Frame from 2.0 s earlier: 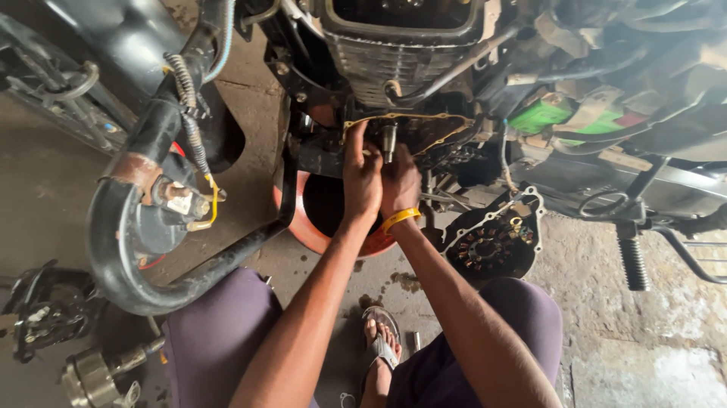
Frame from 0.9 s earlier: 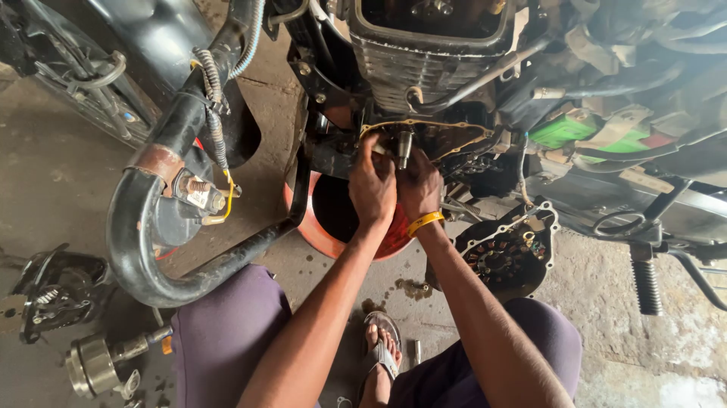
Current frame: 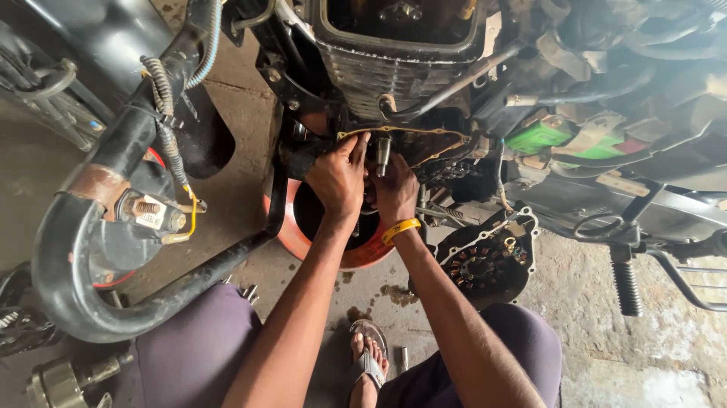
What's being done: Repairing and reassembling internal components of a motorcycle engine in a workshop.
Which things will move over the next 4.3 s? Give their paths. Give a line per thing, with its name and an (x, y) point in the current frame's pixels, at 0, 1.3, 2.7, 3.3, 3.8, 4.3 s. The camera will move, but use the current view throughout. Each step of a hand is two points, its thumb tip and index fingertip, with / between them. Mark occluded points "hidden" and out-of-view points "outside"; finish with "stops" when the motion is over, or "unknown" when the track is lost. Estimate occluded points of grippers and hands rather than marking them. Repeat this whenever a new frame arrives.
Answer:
left hand: (367, 134)/(363, 135) (370, 10)/outside outside outside outside outside
right hand: (373, 170)/(377, 159) (379, 149)/(385, 116) (388, 152)/(379, 133) stops

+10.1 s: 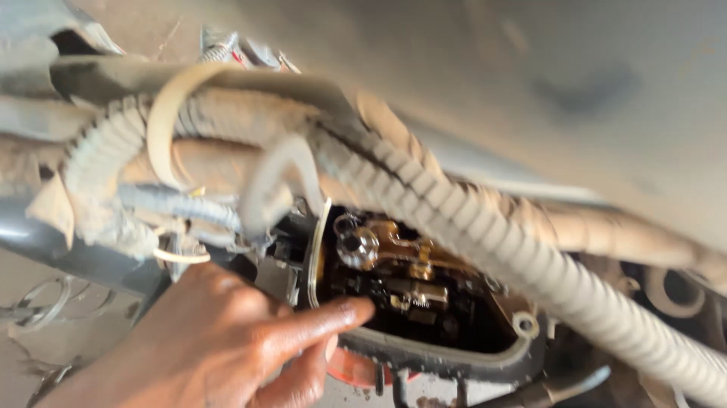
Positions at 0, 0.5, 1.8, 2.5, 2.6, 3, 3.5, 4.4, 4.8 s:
left hand: (306, 355)/(349, 316) (294, 345)/(316, 319) (383, 406)/(376, 349) (386, 389)/(374, 334) (386, 389)/(370, 330) (386, 384)/(375, 326) (376, 380)/(378, 328) (376, 386)/(377, 337) (374, 365)/(373, 340)

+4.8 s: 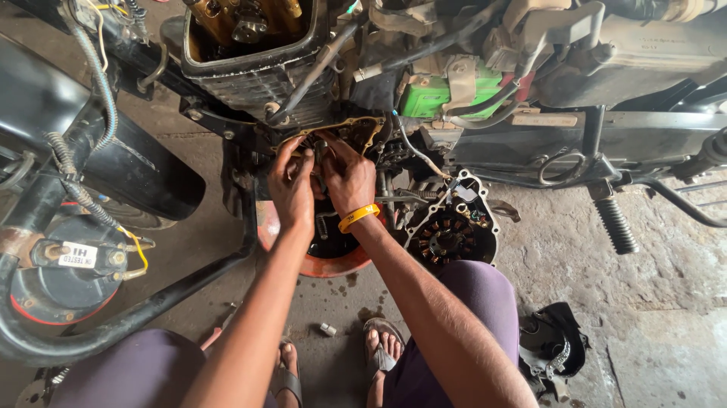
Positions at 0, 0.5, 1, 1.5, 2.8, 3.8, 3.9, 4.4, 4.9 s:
left hand: (312, 152)/(306, 135) (311, 142)/(302, 139) (308, 145)/(299, 140) (301, 154)/(295, 151) outside (305, 195)/(306, 167) (329, 172)/(318, 147) (353, 167)/(328, 123) (348, 161)/(319, 129)

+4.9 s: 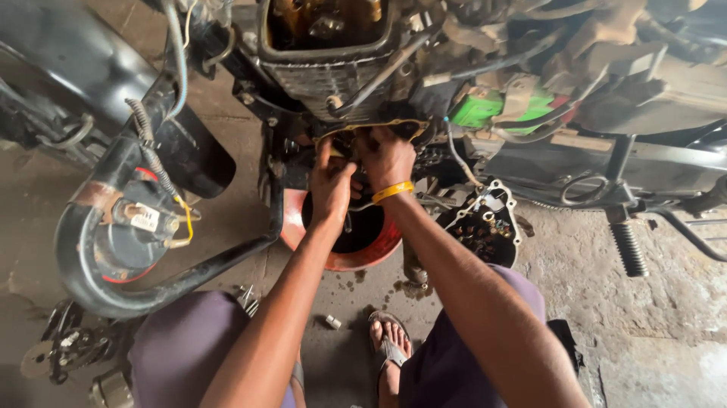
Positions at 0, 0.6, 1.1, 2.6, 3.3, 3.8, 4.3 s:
left hand: (351, 168)/(330, 135) (346, 166)/(336, 137) (350, 169)/(344, 150) (332, 162)/(328, 135) (335, 166)/(334, 143) (352, 187)/(350, 174) outside
right hand: (358, 136)/(368, 133) (374, 145)/(373, 133) (370, 142)/(372, 129) (342, 167)/(341, 132) (347, 169)/(345, 139) (359, 183)/(354, 159) (436, 224)/(433, 230)

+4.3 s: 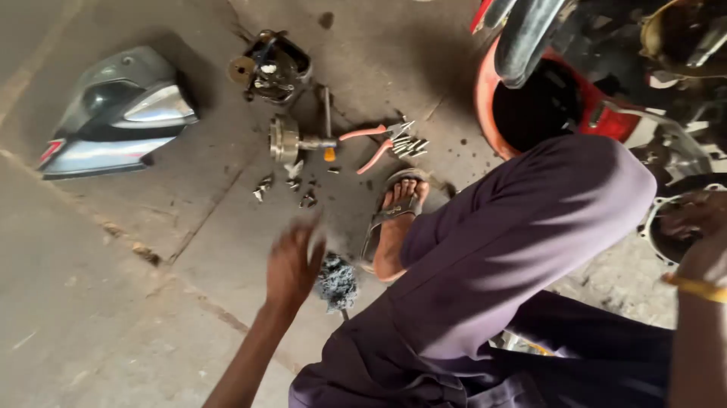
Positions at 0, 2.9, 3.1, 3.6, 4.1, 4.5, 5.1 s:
left hand: (328, 250)/(326, 221) outside outside outside outside outside outside
right hand: (718, 211)/(687, 211) outside outside (725, 118)/(723, 82) outside outside (699, 127)/(712, 102)

